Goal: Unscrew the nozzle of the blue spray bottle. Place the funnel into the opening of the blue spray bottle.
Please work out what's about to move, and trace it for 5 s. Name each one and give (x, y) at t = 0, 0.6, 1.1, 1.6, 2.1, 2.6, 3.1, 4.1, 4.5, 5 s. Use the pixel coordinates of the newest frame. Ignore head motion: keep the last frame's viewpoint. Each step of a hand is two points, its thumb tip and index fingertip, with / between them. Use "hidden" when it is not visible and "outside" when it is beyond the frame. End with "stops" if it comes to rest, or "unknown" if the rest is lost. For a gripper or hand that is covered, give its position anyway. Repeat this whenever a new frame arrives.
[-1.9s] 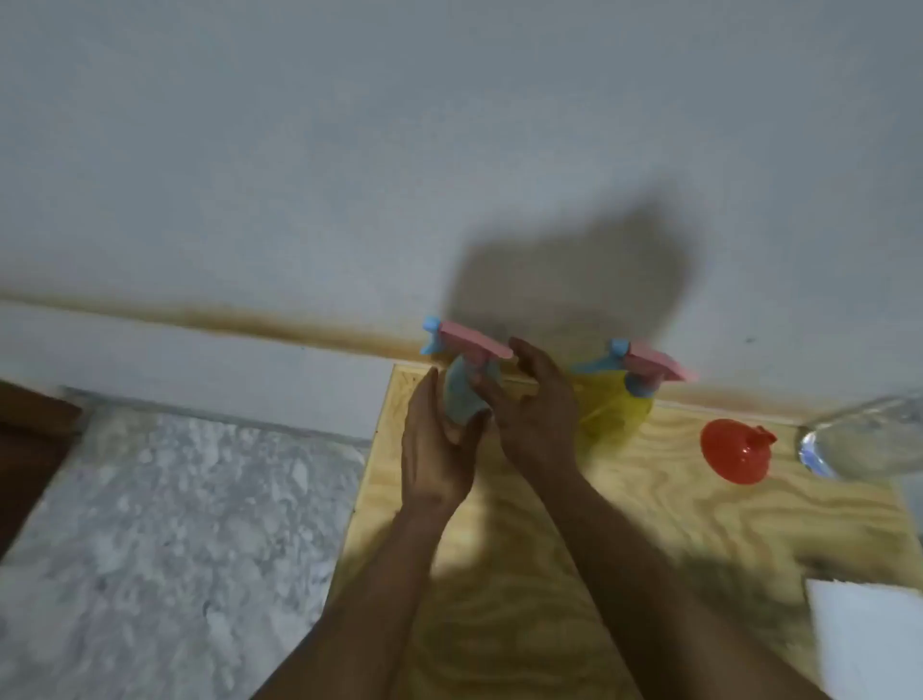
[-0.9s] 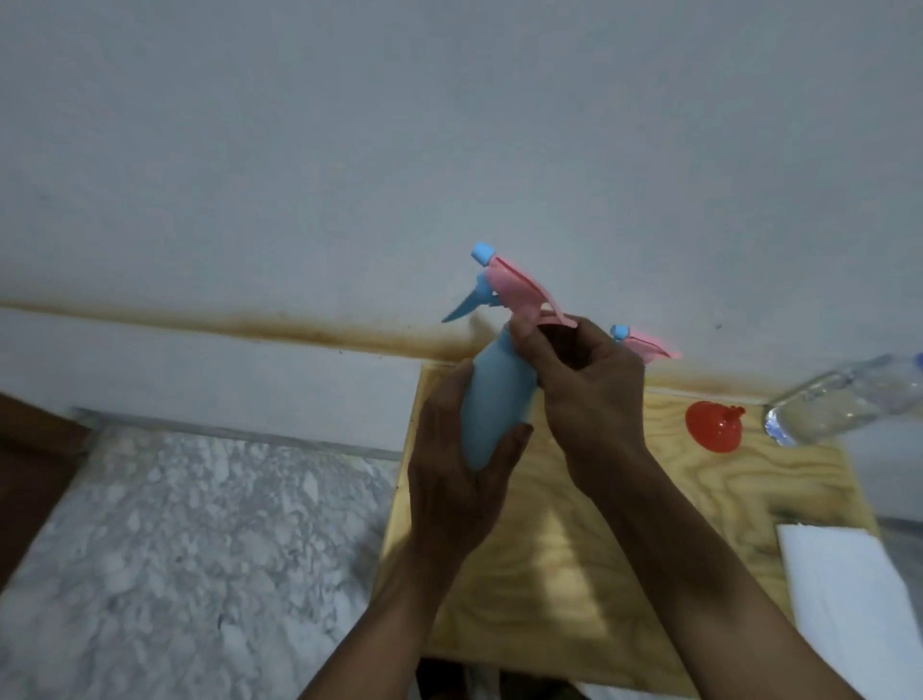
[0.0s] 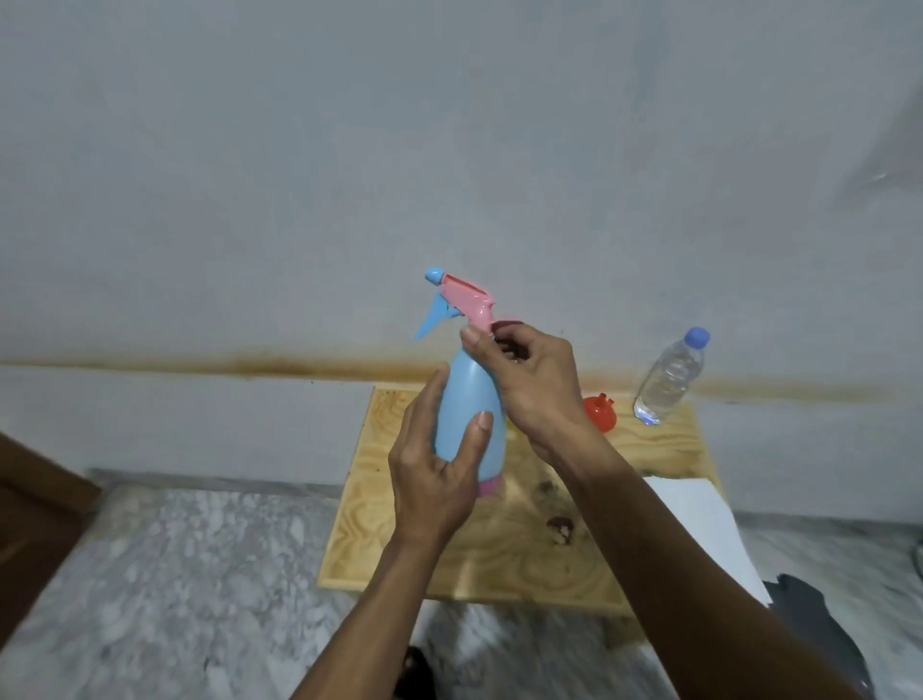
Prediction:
light blue spray bottle body: (470, 420) (438, 468) (359, 473) (339, 472) (335, 473) (310, 519) (351, 481) (411, 490) (431, 503) (453, 527)
pink and blue spray nozzle: (463, 299) (430, 337) (379, 332) (357, 328) (346, 339) (435, 270) (491, 381) (469, 481) stops
left hand: (478, 413)/(438, 367) (441, 456)/(402, 406) (359, 462)/(331, 410) (341, 457)/(314, 406) (341, 459)/(309, 407) (315, 516)/(287, 465) (362, 482)/(322, 433) (427, 496)/(390, 464) (445, 517)/(421, 476) (468, 543)/(441, 504)
right hand: (466, 326)/(471, 343) (427, 378)/(442, 368) (361, 377)/(363, 379) (335, 364)/(342, 363) (320, 372)/(353, 362) (436, 316)/(432, 309) (501, 407)/(497, 411) (484, 490)/(481, 501) (503, 489)/(504, 501) (566, 450)/(580, 445)

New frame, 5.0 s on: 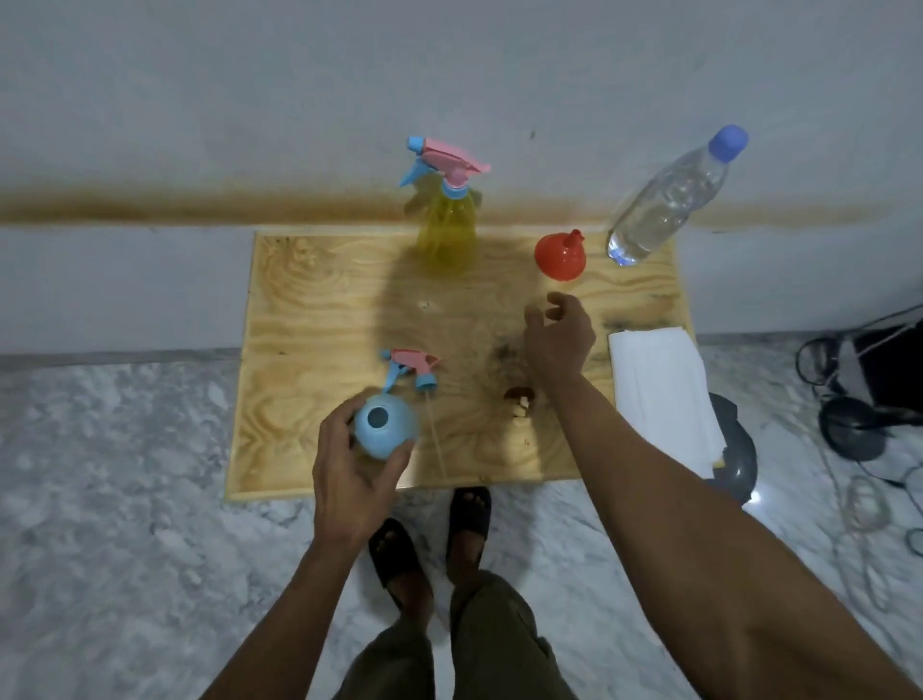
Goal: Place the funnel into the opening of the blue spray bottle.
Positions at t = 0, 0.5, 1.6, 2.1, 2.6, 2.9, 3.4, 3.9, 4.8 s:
red plastic funnel: (560, 255) (555, 250) (417, 363) (379, 378) (353, 392) (296, 384) (296, 384) (327, 339) (369, 411)
right hand: (531, 309)/(547, 300) (566, 235)/(572, 229) (427, 400)/(472, 319) (388, 416)/(423, 325) (415, 397)/(415, 400) (424, 386)/(420, 382) (348, 374)/(333, 315) (362, 339)/(365, 332) (403, 424)/(408, 407)

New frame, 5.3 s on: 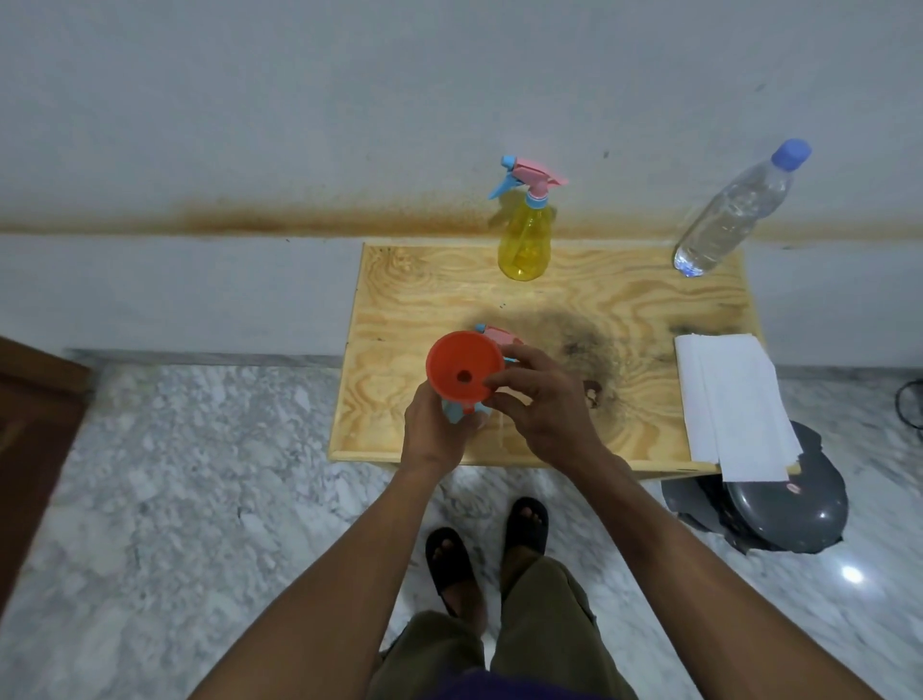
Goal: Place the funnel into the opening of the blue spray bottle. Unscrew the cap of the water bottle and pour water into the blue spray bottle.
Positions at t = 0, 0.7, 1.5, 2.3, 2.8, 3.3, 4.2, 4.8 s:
clear plastic water bottle: (733, 214) (733, 214) (733, 214) (729, 213) (709, 253) (611, 375) (606, 387) (615, 388)
blue bottle cap: (790, 154) (790, 154) (790, 154) (788, 155) (774, 186) (653, 335) (658, 355) (660, 355)
left hand: (482, 415)/(458, 384) (481, 417)/(455, 385) (648, 396)/(637, 385) (754, 220)/(728, 190) (751, 258)/(715, 219) (638, 394)/(610, 340) (651, 405)/(613, 353) (667, 402)/(615, 345)
right hand: (489, 399)/(486, 380) (513, 395)/(514, 356) (787, 245)/(794, 232) (781, 161)/(790, 145) (765, 196)/(779, 171) (652, 348)/(652, 318) (654, 364)/(653, 338) (663, 365)/(653, 343)

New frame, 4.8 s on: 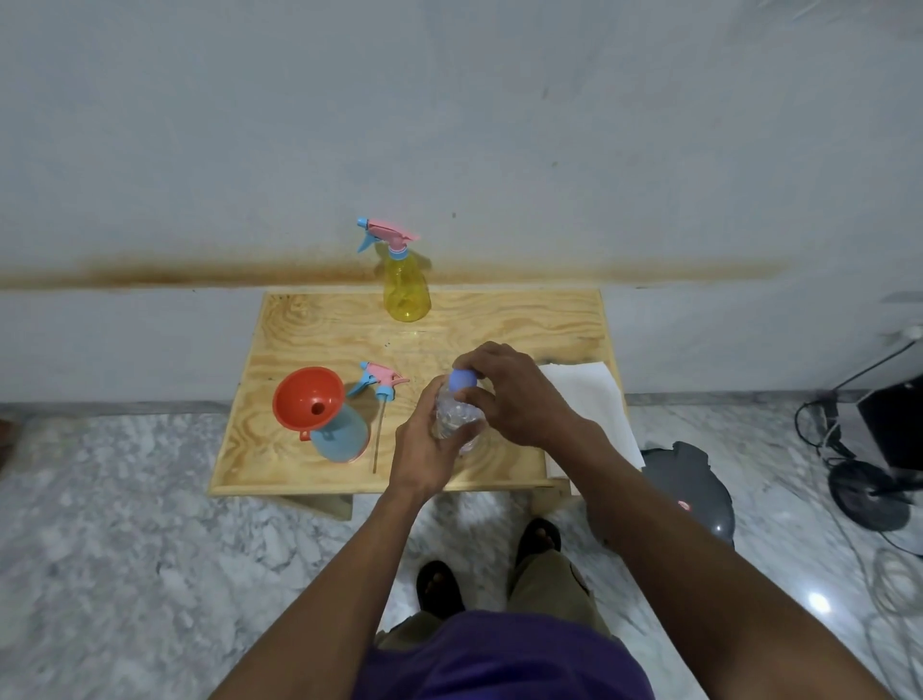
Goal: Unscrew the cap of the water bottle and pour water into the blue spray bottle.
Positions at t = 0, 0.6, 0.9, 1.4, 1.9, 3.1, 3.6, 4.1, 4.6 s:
clear plastic water bottle: (457, 413) (454, 412) (453, 412) (452, 411) (458, 405) (463, 404) (463, 402) (446, 392) (370, 383)
blue bottle cap: (461, 380) (460, 379) (459, 380) (460, 378) (523, 342) hidden hidden hidden hidden
left hand: (481, 421)/(444, 374) (480, 425)/(450, 377) (482, 427)/(446, 378) (475, 428)/(447, 379) (482, 421)/(446, 372) (480, 420)/(449, 375) (461, 416)/(407, 371) (345, 398)/(264, 378) (335, 418)/(273, 373)
right hand: (460, 388)/(456, 370) (448, 394)/(458, 360) (454, 387)/(451, 359) (453, 391)/(455, 354) (517, 350)/(527, 325) (460, 450)/(480, 396) (447, 432)/(463, 391) (428, 423)/(443, 388) (373, 416)/(392, 375)

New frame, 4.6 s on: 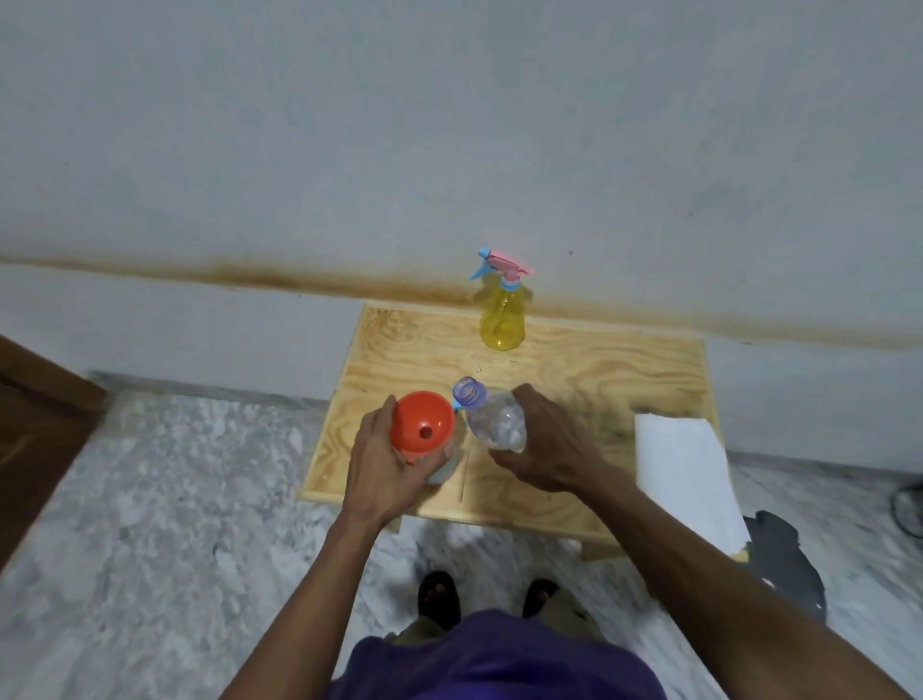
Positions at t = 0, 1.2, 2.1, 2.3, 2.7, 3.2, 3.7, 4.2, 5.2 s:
clear plastic water bottle: (498, 420) (529, 429) (536, 429) (536, 429) (536, 427) (535, 430) (512, 430) (560, 422) (587, 430)
left hand: (452, 449)/(391, 393) (441, 455)/(405, 388) (442, 456)/(407, 389) (442, 457)/(404, 388) (442, 455)/(404, 388) (441, 456)/(403, 387) (442, 455)/(403, 387) (441, 455)/(403, 387) (445, 442)/(392, 373)
right hand: (488, 451)/(508, 411) (515, 449)/(514, 404) (519, 450)/(518, 404) (521, 450)/(520, 404) (519, 450)/(519, 402) (518, 450)/(519, 401) (508, 459)/(522, 417) (531, 435)/(571, 408) (564, 446)/(595, 420)

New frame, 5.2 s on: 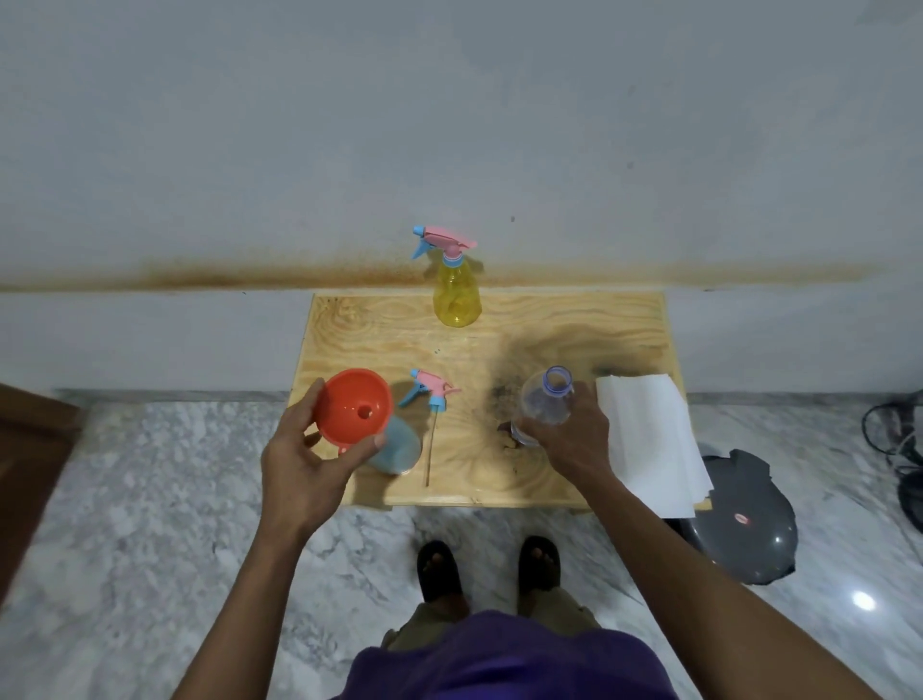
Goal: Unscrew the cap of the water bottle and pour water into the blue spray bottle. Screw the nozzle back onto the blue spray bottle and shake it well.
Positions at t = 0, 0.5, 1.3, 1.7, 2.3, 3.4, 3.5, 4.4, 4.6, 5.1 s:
light blue spray bottle body: (392, 447) (392, 447) (392, 447) (392, 447) (390, 441) (348, 387) (364, 395) (322, 426) (320, 421) (326, 409)
pink and blue spray nozzle: (431, 384) (431, 384) (431, 384) (431, 384) (430, 384) (474, 118) (496, 28) (305, 238) (293, 251) (331, 240)
red plastic funnel: (353, 407) (476, 417) (497, 423) stops
left hand: (383, 443)/(324, 377) (501, 422)/(471, 411) (523, 445)/(494, 414) (471, 481)/(450, 459) (405, 453)/(368, 420) (337, 389)/(278, 345) (355, 399)/(288, 349) (298, 429)/(236, 359) (291, 424)/(245, 348) (302, 411)/(260, 340)
right hand: (517, 424)/(547, 394) (521, 425)/(556, 395) (531, 431)/(556, 390) (561, 460)/(594, 430) (428, 385)/(432, 376) (437, 181)/(460, 189) (447, 117)/(474, 124) (264, 337)/(277, 319) (261, 330)/(277, 314) (272, 324)/(292, 300)

